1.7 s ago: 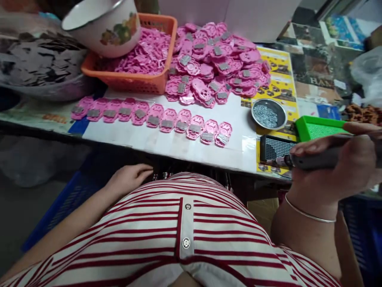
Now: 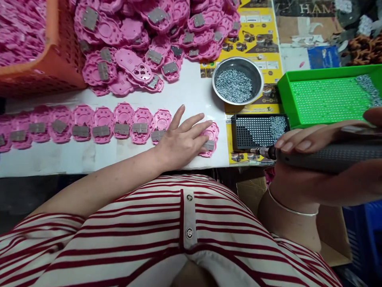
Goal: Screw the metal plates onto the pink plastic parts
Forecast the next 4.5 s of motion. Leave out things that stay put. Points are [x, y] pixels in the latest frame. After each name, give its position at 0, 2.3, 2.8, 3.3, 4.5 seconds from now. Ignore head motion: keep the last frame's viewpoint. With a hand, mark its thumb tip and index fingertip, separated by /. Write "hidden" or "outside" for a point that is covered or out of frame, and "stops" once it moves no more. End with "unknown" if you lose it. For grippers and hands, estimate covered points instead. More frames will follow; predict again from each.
gray electric screwdriver: [328, 156] hidden hidden [307, 148] [301, 136]
pink plastic part with metal plate: [208, 139] [219, 141] [219, 140] stops
left hand: [206, 143]/[207, 140] [227, 157]/[221, 153] [227, 157]/[222, 150] [220, 146]/[219, 141] [221, 145]/[222, 139]

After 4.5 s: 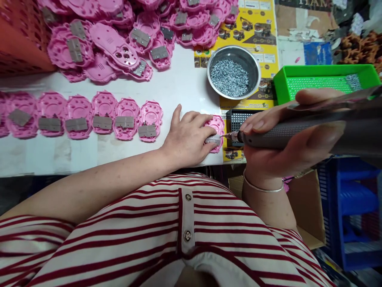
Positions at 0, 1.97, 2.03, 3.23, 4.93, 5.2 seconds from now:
gray electric screwdriver: [307, 134] hidden hidden [308, 134] [312, 124] [345, 136]

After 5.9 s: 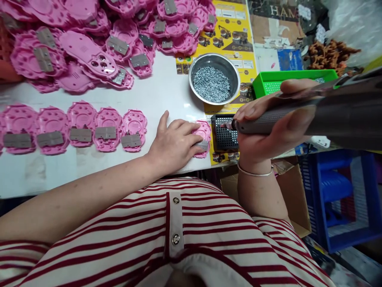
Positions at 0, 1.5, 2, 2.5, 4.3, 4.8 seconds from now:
gray electric screwdriver: [307, 118] hidden hidden [276, 150] [281, 141] [291, 173]
left hand: [202, 146]/[201, 141] [208, 147]/[206, 146] [206, 149]/[203, 148] [204, 152]/[198, 152] [203, 150]/[199, 150] [208, 155]/[198, 152]

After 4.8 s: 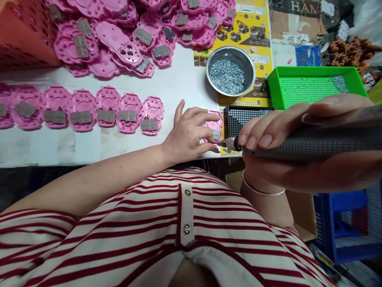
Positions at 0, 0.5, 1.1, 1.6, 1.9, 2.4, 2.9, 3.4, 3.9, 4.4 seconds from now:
gray electric screwdriver: [310, 144] [295, 129] [286, 119] [295, 129] [295, 129] [285, 122] [288, 115] [332, 101] [329, 105] [305, 126]
left hand: [220, 146]/[210, 143] [214, 148]/[214, 128] [213, 143]/[214, 132] [215, 141]/[214, 140] [216, 145]/[215, 136] [215, 144]/[215, 132] [214, 143]/[214, 132] [214, 147]/[213, 132] [216, 150]/[216, 127] [217, 142]/[214, 141]
right hand: [242, 165]/[287, 135] [225, 142]/[251, 82] [260, 133]/[253, 99] [249, 136]/[251, 91] [307, 130]/[282, 94] [244, 130]/[241, 94] [248, 129]/[237, 104] [347, 89]/[318, 70] [348, 93]/[323, 73] unknown

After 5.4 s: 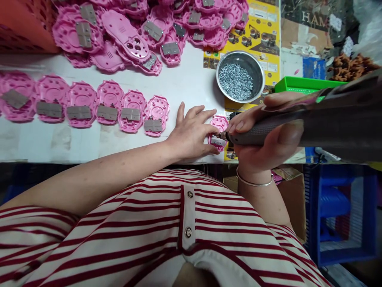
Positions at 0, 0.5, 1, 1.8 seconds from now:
gray electric screwdriver: [304, 126] [306, 123] [307, 120] [318, 145]
left hand: [219, 149]/[219, 135] [217, 147]/[220, 134] [218, 146]/[221, 133] [175, 129]/[174, 121]

